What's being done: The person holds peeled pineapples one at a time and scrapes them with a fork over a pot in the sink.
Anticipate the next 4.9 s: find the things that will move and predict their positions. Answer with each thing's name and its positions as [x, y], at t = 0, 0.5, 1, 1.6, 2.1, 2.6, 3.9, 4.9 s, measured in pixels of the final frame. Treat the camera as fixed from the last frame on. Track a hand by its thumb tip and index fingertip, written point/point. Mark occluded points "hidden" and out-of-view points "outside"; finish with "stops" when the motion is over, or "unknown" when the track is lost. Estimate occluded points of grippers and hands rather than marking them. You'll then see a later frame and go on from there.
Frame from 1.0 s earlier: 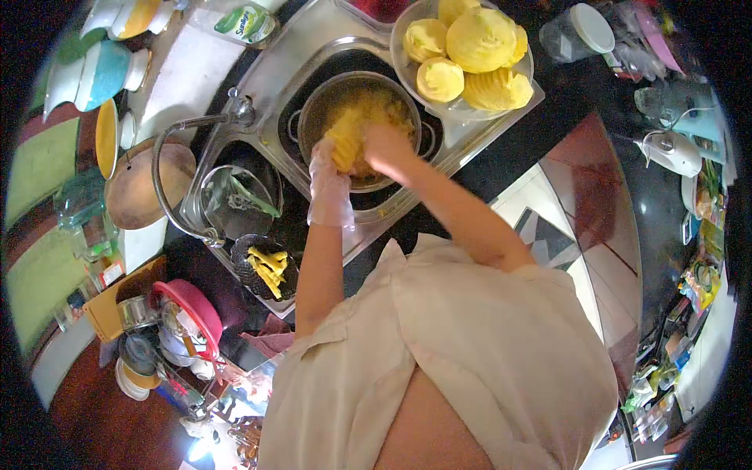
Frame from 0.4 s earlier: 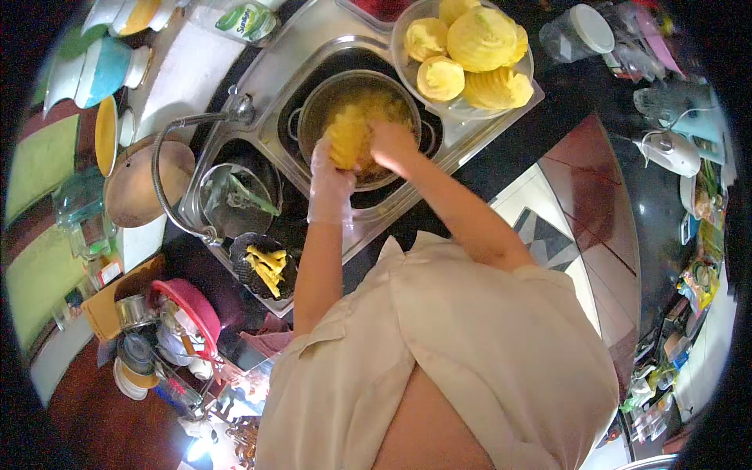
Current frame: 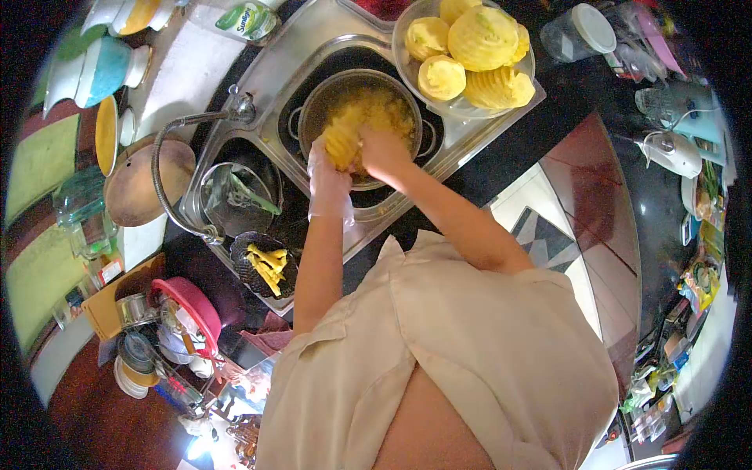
peeled pineapple piece: [342, 143] [344, 137] [337, 152] [331, 168] [337, 164] [343, 171] [343, 166] [342, 164]
metal fork: hidden [375, 124] [392, 140] [370, 130] [356, 127] [344, 121] [355, 113] [359, 116]
left hand: [324, 137]/[332, 133] [332, 145]/[341, 137] [325, 157]/[331, 147] [323, 175]/[330, 161] [317, 161]/[335, 152] [344, 172]/[342, 165] [325, 157]/[339, 153] [322, 153]/[338, 148]
right hand: [370, 146]/[360, 137] [376, 128]/[376, 123] [389, 140]/[388, 139] [349, 134]/[366, 137] [325, 133]/[344, 135] [319, 142]/[341, 139] [329, 142]/[343, 138] [332, 142]/[345, 140]

